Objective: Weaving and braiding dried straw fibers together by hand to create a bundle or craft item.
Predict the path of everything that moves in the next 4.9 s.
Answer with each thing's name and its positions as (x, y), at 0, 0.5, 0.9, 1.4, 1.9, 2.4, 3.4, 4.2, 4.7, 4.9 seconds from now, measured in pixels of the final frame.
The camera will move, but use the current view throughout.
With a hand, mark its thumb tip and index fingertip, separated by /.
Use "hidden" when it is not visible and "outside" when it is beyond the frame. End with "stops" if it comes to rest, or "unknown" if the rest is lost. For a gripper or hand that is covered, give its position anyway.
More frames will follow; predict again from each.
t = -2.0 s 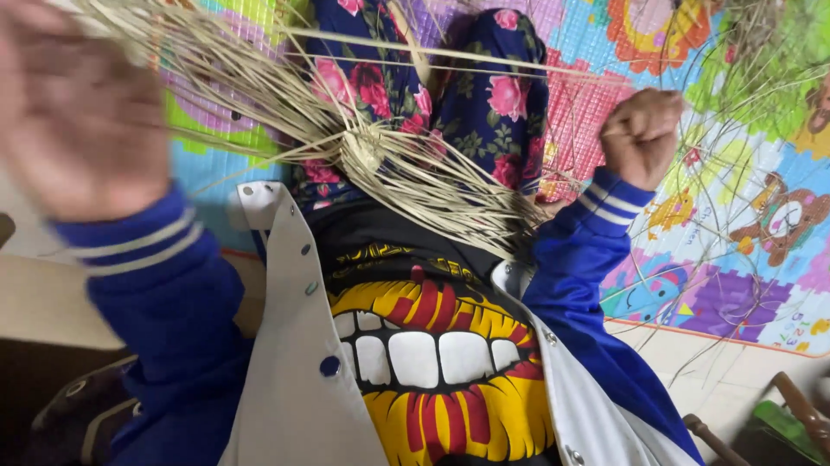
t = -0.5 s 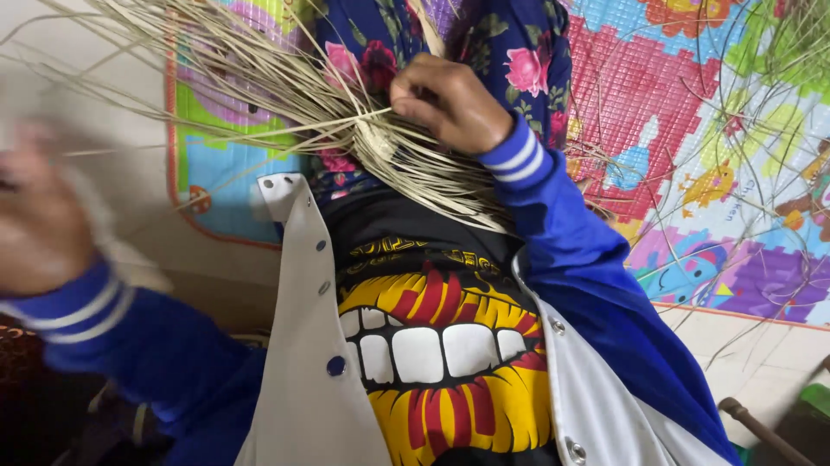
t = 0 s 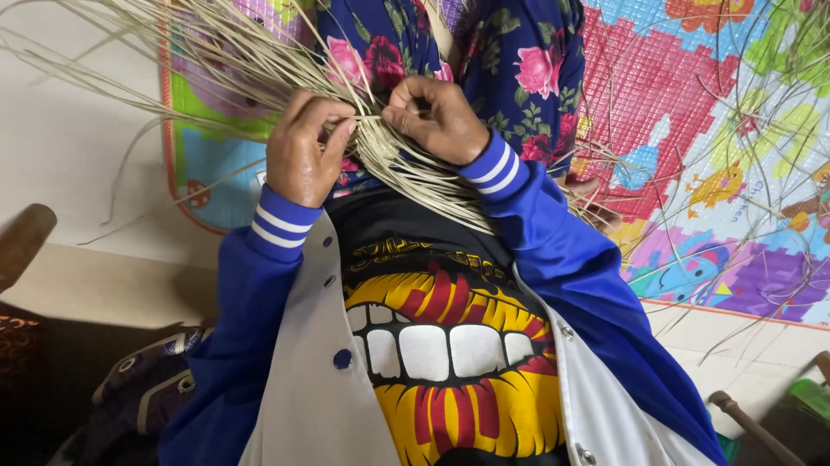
woven straw piece with long loose fibers: (375, 140) (375, 148) (369, 152) (373, 152) (375, 150) (371, 153) stops
single dried straw strand: (279, 155) (274, 161) (267, 175) (344, 142) (345, 141) (349, 142) (352, 146) (353, 149) hidden hidden
left hand: (353, 125)/(348, 116) (364, 125)/(355, 120) (341, 148)/(341, 144) (342, 154)/(339, 149) (339, 155)/(336, 150) (343, 154)/(343, 147) (343, 161)/(341, 153) (345, 161)/(339, 157) (350, 160)/(341, 157) (353, 157)/(348, 154)
right hand: (387, 116)/(395, 118) (382, 120)/(390, 121) (384, 119)/(393, 120) (455, 66)/(465, 68) (478, 47)/(481, 44) (377, 185)/(369, 169) (378, 151)/(388, 146) (393, 138)/(401, 142) (373, 145)/(376, 135) (360, 137)/(368, 134)

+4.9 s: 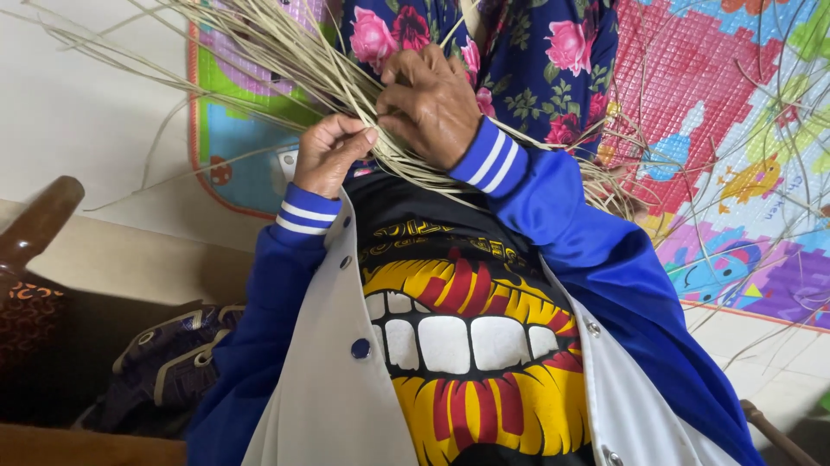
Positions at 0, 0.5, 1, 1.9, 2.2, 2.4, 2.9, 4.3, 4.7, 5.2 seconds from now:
left hand: (371, 138)/(366, 135) (375, 135)/(375, 129) (372, 142)/(369, 135) (376, 135)/(374, 129) (378, 138)/(377, 133) (376, 141)/(378, 135) (381, 149)/(381, 145) (394, 129)/(388, 136) (391, 134)/(387, 144) (393, 139)/(385, 139)
right hand: (381, 117)/(390, 114) (394, 116)/(399, 111) (377, 109)/(378, 104) (378, 157)/(383, 152) (399, 155)/(400, 144) (405, 162)/(412, 159) (374, 148)/(377, 147) (425, 134)/(427, 117) (404, 158)/(409, 146) (396, 133)/(394, 136)

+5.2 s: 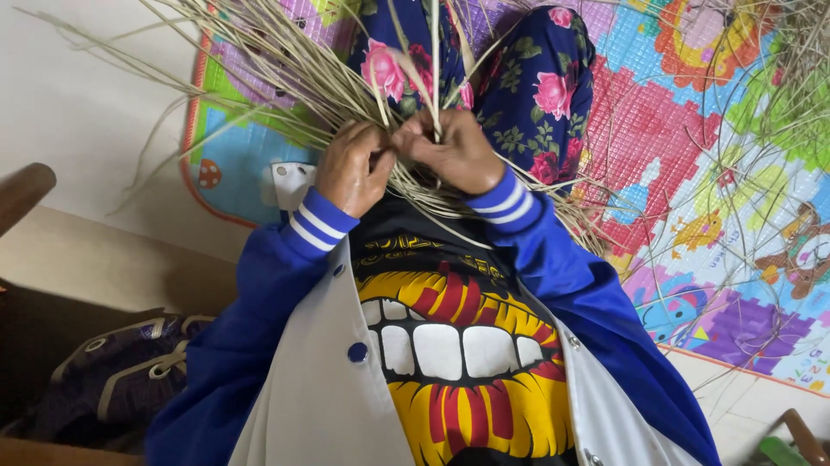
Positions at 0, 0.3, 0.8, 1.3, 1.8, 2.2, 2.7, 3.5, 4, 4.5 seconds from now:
left hand: (395, 151)/(388, 150) (391, 151)/(381, 163) (386, 154)/(379, 151) (395, 146)/(385, 159) (390, 140)/(382, 159) (392, 143)/(385, 162) (385, 154)/(388, 148) (385, 145)/(383, 149) (385, 147)/(373, 157) (376, 138)/(377, 133)
right hand: (402, 143)/(400, 146) (415, 131)/(415, 104) (393, 150)/(395, 137) (388, 169)/(397, 164) (416, 149)/(417, 138) (403, 165)/(420, 167) (403, 139)/(400, 135) (401, 146)/(411, 138) (401, 156)/(404, 148) (396, 160)/(401, 155)

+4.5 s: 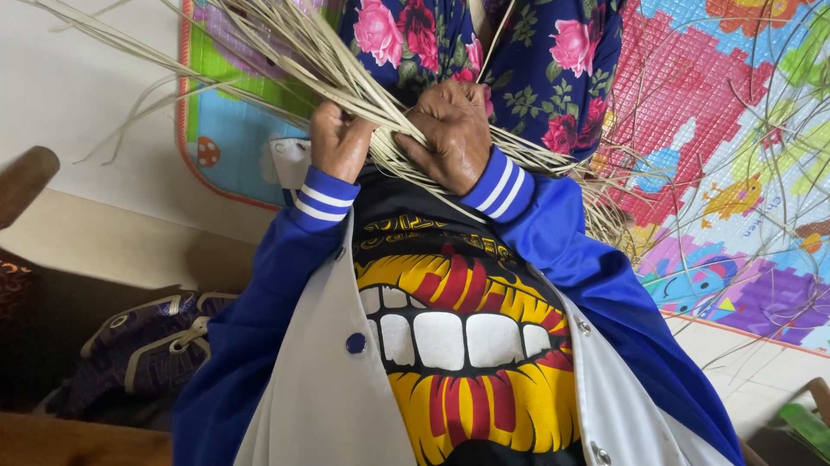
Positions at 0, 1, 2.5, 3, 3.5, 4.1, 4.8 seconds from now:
woven straw piece with long loose fibers: (392, 140) (393, 139) (408, 121) (412, 118) (406, 113) stops
left hand: (377, 112)/(379, 107) (387, 122)/(380, 115) (391, 117)/(379, 124) (400, 109)/(386, 119) (390, 109)/(381, 119) (392, 109)/(378, 105) (390, 99)/(389, 97)
right hand: (398, 136)/(403, 131) (399, 141)/(406, 137) (605, 85)/(591, 104) unknown

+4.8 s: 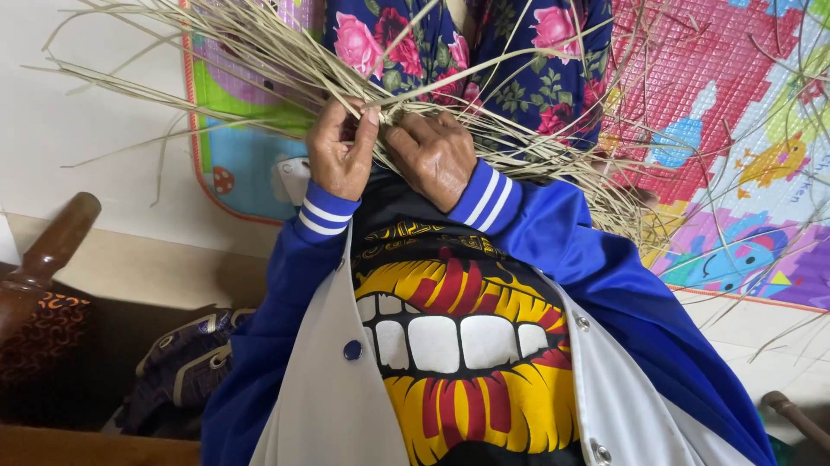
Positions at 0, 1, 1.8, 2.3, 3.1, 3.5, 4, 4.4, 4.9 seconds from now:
woven straw piece with long loose fibers: (388, 123) (377, 142) (389, 128) (390, 128) (406, 118) (413, 121) (420, 115) (420, 134) (415, 133)
left hand: (371, 111)/(371, 109) (161, 66)/(174, 70) (366, 108)/(373, 124) (368, 103)/(372, 130) (383, 118)/(381, 107) (394, 118)/(396, 110) (396, 114)/(400, 109) (402, 127)/(401, 132) (395, 133)/(396, 119)
right hand: (387, 136)/(389, 137) (394, 159)/(386, 142) (438, 103)/(443, 101) (436, 134)/(441, 134) (498, 195)/(504, 185) (469, 124)/(483, 71) (545, 67)/(556, 76) outside outside

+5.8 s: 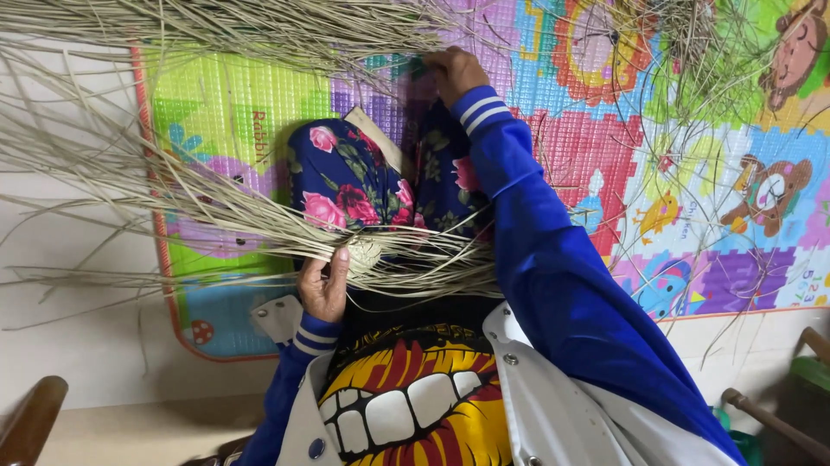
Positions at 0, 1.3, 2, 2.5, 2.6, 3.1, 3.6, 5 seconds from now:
woven straw piece with long loose fibers: (363, 250) (378, 247) (388, 246) (388, 247) (385, 247) (375, 264) (467, 278) (467, 278)
left hand: (343, 254)/(342, 243) (336, 249)/(339, 248) (335, 250)/(338, 251) (334, 249)/(335, 247) (334, 248)/(335, 249) (338, 254)/(335, 242) (261, 248)/(260, 246) (358, 257)/(360, 252)
right hand: (438, 68)/(426, 59) (451, 68)/(435, 55) (433, 67)/(433, 61) (434, 64)/(437, 66) (446, 57)/(447, 61) (627, 165)/(633, 160) (580, 130)/(601, 118) (381, 242)/(381, 236)

